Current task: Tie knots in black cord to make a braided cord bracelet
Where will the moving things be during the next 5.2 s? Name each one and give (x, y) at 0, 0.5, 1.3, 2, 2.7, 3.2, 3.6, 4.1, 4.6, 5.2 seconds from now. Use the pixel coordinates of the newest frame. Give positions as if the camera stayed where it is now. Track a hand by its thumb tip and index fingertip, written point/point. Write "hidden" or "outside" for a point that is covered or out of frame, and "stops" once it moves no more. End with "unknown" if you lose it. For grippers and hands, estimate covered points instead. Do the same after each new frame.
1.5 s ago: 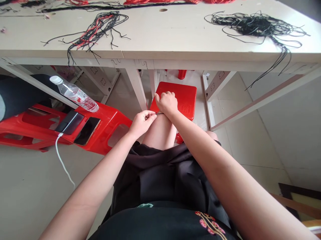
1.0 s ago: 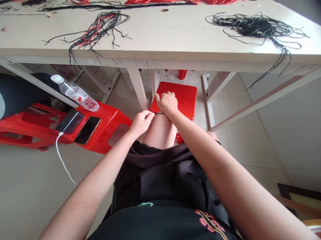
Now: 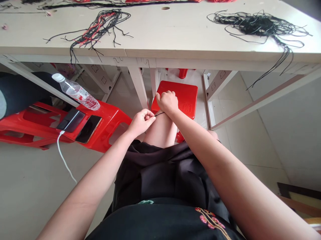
left hand: (156, 118)/(153, 118) (154, 113)/(154, 116) (156, 114)/(154, 116) (156, 114)/(154, 117) (155, 115)/(154, 118) (156, 114)/(154, 118) (155, 114)/(154, 118) (157, 117)/(154, 119) (155, 113)/(156, 118) (155, 111)/(155, 118)

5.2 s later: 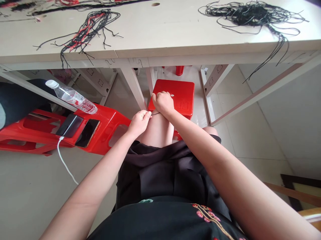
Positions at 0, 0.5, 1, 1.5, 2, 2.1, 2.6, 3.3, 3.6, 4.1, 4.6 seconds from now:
black cord: (155, 114) (155, 114) (155, 114) (154, 114) (153, 112) (153, 112) (162, 113) (152, 138) (150, 144) (151, 146) (154, 148)
left hand: (150, 112)/(151, 118) (152, 115)/(151, 119) (151, 115)/(150, 117) (149, 115)/(150, 118) (158, 113)/(157, 113) (158, 113)/(157, 114) (157, 112)/(156, 116) (153, 138)/(150, 144) (151, 145)/(148, 149) (149, 147)/(148, 152) (148, 149)/(149, 152)
right hand: (154, 94)/(156, 101) (154, 94)/(156, 101) (153, 94)/(155, 101) (153, 94)/(155, 102) (153, 92)/(154, 100) (152, 91)/(154, 100) (163, 90)/(158, 97) (155, 137)/(155, 143) (152, 145)/(152, 147) (152, 148)/(155, 148) (156, 152)/(160, 152)

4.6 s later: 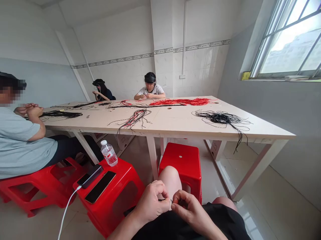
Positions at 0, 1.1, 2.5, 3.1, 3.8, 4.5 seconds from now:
black cord: (171, 201) (187, 202) (216, 210) (179, 190) stops
left hand: (166, 200)/(167, 204) (170, 187)/(170, 192) (172, 186)/(171, 189) (173, 188)/(172, 192) (180, 195)/(179, 197) (179, 193)/(177, 197)
right hand: (172, 205)/(176, 208) outside/(214, 233) outside (181, 194)/(177, 184) (180, 189)/(182, 193) (179, 189)/(179, 192)

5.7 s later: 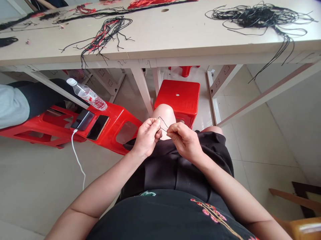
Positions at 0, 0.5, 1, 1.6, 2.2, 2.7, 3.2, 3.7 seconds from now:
black cord: (164, 125) (167, 126) (171, 128) (170, 128) (167, 129) (167, 131) stops
left hand: (162, 120)/(159, 124) (167, 123)/(165, 126) (173, 124)/(172, 128) (168, 130)/(166, 131) (166, 131)/(163, 123) (165, 132)/(163, 121) (166, 134)/(165, 123) (168, 136)/(166, 130)
right hand: (170, 133)/(169, 137) (168, 130)/(169, 135) (172, 127)/(172, 133) (177, 125)/(176, 131) (170, 134)/(170, 131) (173, 134)/(172, 136) (172, 136)/(171, 137) (169, 137)/(168, 139)

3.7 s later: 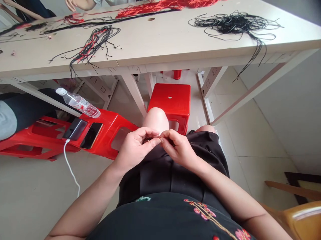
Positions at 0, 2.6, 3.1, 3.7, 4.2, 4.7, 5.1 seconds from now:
black cord: (159, 137) hidden hidden hidden (151, 145) (158, 143) (179, 130)

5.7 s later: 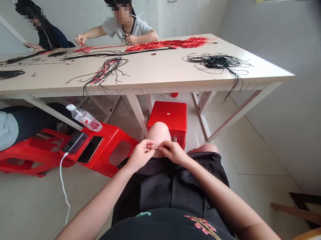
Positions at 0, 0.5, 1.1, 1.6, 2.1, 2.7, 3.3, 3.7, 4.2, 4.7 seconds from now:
left hand: (155, 150)/(154, 144) (153, 152)/(153, 147) (151, 149)/(149, 147) (147, 149)/(146, 147) (148, 149)/(147, 147) (149, 148)/(146, 147) (149, 149)/(147, 148) (151, 148)/(148, 148) (148, 151)/(144, 150) (148, 150)/(144, 150)
right hand: (160, 149)/(158, 151) (156, 153)/(155, 153) (167, 144)/(166, 144) (181, 138)/(180, 139) (183, 137)/(181, 137) (158, 151)/(157, 151) (174, 143)/(172, 140) (151, 141)/(156, 129) (152, 180)/(152, 183) (154, 155)/(152, 145)

